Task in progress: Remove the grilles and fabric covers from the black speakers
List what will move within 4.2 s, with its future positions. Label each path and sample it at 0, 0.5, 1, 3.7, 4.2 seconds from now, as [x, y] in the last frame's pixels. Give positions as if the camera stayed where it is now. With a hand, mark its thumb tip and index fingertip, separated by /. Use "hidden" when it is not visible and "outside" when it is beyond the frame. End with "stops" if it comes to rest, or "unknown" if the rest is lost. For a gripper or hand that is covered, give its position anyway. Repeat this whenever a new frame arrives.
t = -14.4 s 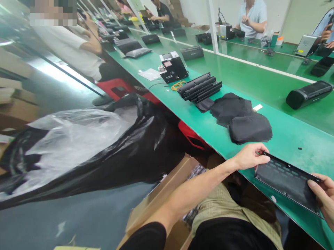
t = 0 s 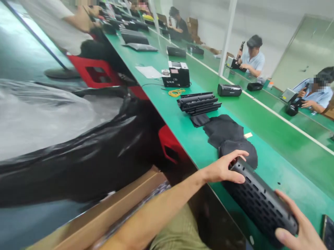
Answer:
black cylindrical speaker: [261, 200] [279, 120] [288, 132] [295, 142] hidden
black perforated speaker grille: hidden hidden hidden [272, 229] [262, 214]
black fabric cover: hidden hidden hidden [265, 238] [256, 222]
left hand: [246, 184]/[249, 155] [233, 170]/[235, 159] [234, 168]/[236, 163] [262, 238]/[260, 205] [243, 197]/[241, 204]
right hand: [277, 222]/[277, 192] [287, 124]/[284, 126] [289, 134]/[295, 134] unknown

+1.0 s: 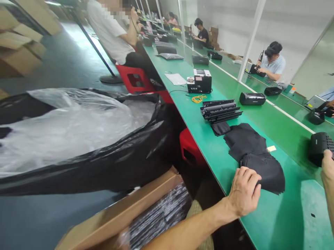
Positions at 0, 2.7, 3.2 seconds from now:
black cylindrical speaker: [320, 148] outside hidden
left hand: [258, 186]/[261, 181] outside/[295, 243] [271, 226]/[269, 234]

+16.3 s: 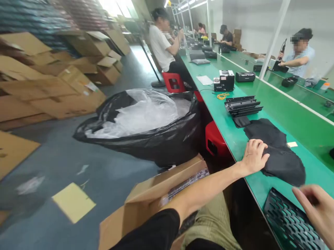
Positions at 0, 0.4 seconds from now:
black fabric cover: [284, 165] [294, 168]
right hand: [286, 183]/[293, 191] [307, 176]/[304, 180]

